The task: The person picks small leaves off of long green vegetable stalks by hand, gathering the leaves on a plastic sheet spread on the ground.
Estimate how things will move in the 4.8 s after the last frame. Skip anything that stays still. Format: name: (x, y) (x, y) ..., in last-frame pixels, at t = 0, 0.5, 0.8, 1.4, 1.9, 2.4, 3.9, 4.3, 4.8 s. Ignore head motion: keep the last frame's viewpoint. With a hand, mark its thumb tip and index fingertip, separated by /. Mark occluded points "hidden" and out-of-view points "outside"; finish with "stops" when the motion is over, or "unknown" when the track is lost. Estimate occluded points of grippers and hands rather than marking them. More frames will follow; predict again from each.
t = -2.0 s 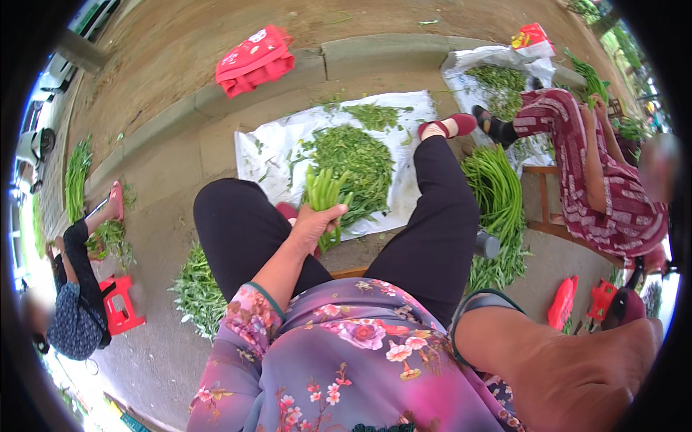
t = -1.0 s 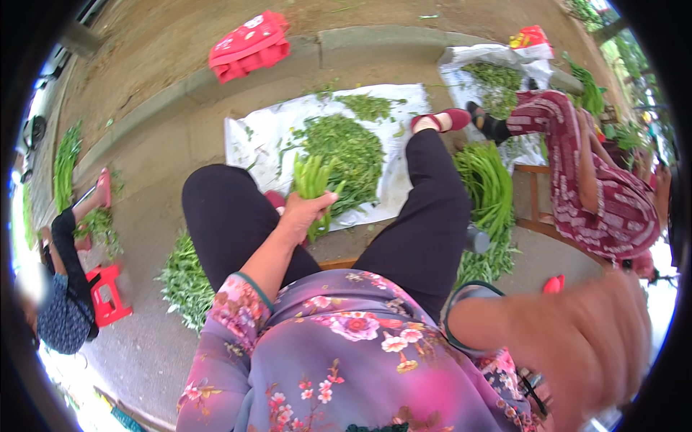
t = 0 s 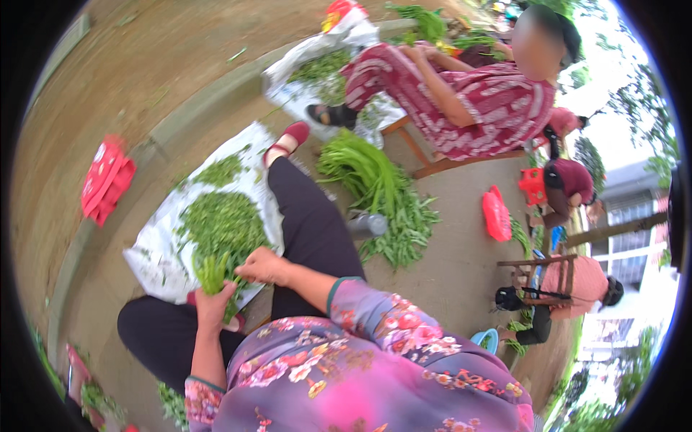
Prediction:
bunch of green vegetable stalks: (216, 281) (218, 276) (223, 276) (198, 282) (212, 282) (208, 283) (193, 279) (196, 278) (205, 271)
left hand: (232, 285)/(230, 284) (240, 285)/(235, 284) (243, 285)/(238, 284) (217, 284)/(215, 282) (231, 294)/(227, 289) (226, 289)/(222, 288) (209, 274)/(210, 275) (215, 275)/(214, 276) (226, 276)/(226, 278)
right hand: (236, 271)/(248, 279) (245, 269)/(246, 272) (246, 268)/(249, 269) (249, 246)/(256, 246) (239, 286)/(242, 281) (240, 280)/(244, 275) (240, 249)/(235, 239) (229, 269)/(233, 271) (242, 269)/(247, 266)

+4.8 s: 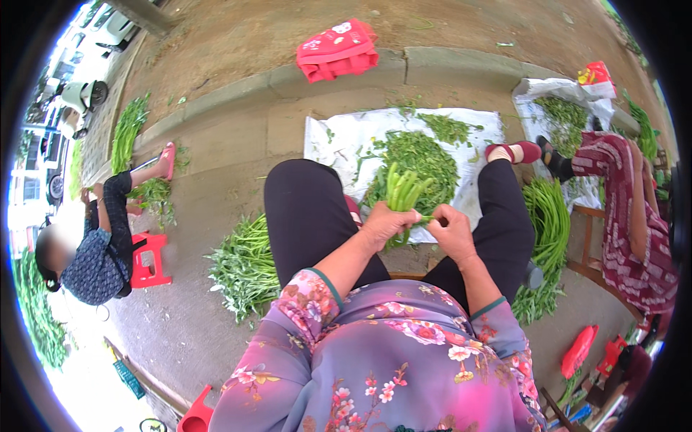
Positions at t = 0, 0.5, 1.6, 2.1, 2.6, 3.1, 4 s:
bunch of green vegetable stalks: (402, 197) (388, 191) (400, 200) (395, 197) (379, 189) (388, 191) (396, 196)
left hand: (419, 216)/(415, 217) (410, 201)/(403, 201) (417, 219)/(412, 217) (415, 210)/(410, 210) (402, 194)/(398, 196) (406, 201)/(405, 202) (414, 211)/(410, 210)
right hand: (433, 221)/(438, 223) (455, 202)/(452, 196) (426, 222)/(427, 222) (425, 214)/(422, 216) (457, 188)/(460, 175) (415, 207)/(414, 210) (419, 214)/(421, 216)

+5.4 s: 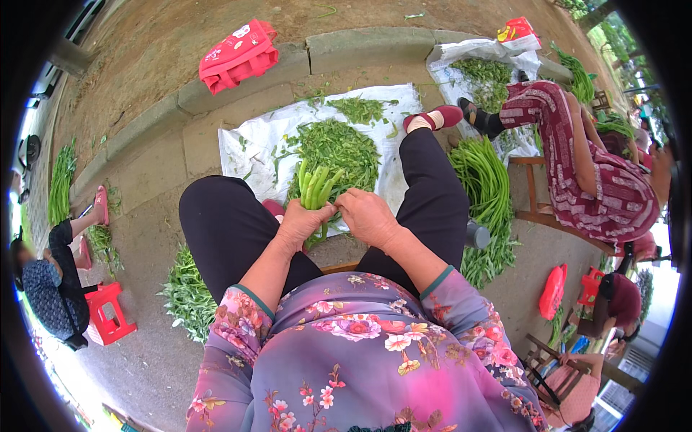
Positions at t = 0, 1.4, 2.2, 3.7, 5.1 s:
bunch of green vegetable stalks: (315, 193) (310, 189) (274, 179) (280, 179) (273, 157)
single green vegetable stalk: hidden hidden hidden (352, 186) (360, 159)
left hand: (336, 208)/(331, 209) (329, 199)/(329, 201) (293, 172)/(293, 170) (294, 168)/(302, 179) (302, 151)/(310, 151)
right hand: (343, 208)/(344, 206) (333, 200)/(340, 205) (377, 171)/(372, 163) (360, 176)/(355, 181) (370, 148)/(363, 143)

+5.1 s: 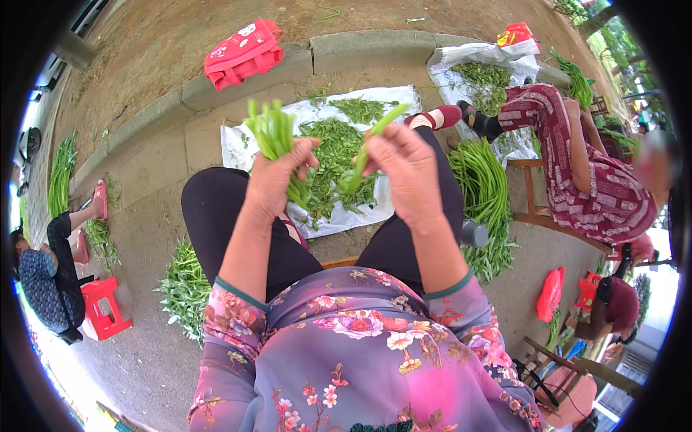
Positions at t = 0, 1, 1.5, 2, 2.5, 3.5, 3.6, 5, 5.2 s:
bunch of green vegetable stalks: (279, 148) (305, 176) (303, 179) (309, 183) (313, 187) (306, 184) (305, 185) (310, 187) (314, 188)
single green vegetable stalk: (365, 151) (339, 172) (340, 180) (341, 188) (343, 195) (341, 179) (341, 179) (340, 187) (343, 189)
left hand: (309, 143)/(315, 144) (329, 183)/(331, 184) (325, 189)/(323, 190) (329, 195)/(325, 197) (333, 201)/(328, 203) (332, 189)/(330, 194) (332, 188)/(329, 194) (333, 194)/(331, 195) (335, 197)/(333, 197)
right hand: (376, 141)/(369, 136) (347, 179)/(347, 174) (369, 177)/(368, 172) (364, 188)/(365, 186) (365, 196)/(370, 197) (360, 174)/(360, 177) (359, 173)/(360, 177) (352, 185)/(346, 191) (355, 187)/(349, 192)

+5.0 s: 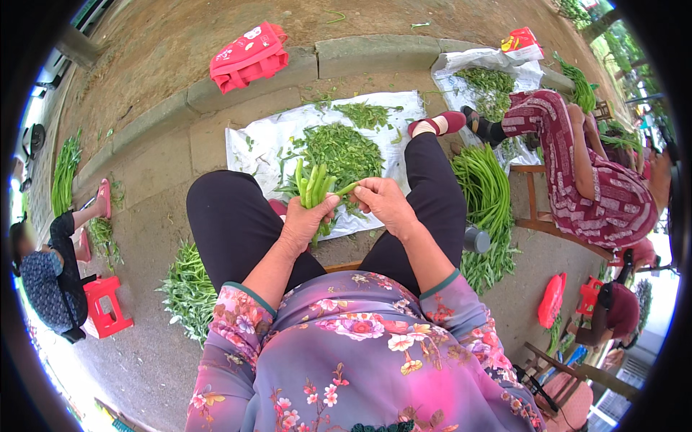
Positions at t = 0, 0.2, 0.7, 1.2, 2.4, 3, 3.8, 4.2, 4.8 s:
single green vegetable stalk: (344, 191) (346, 194) (351, 201) (348, 197) (344, 205) (350, 205) (337, 188) (339, 190) (345, 197)
right hand: (355, 189)/(349, 195) (358, 192)/(352, 197) (363, 202)/(372, 204) (369, 192)/(375, 190) (365, 208)/(365, 205) (367, 202)/(371, 201) (381, 161)/(377, 164) (379, 166)/(381, 167) (356, 196)/(352, 203)

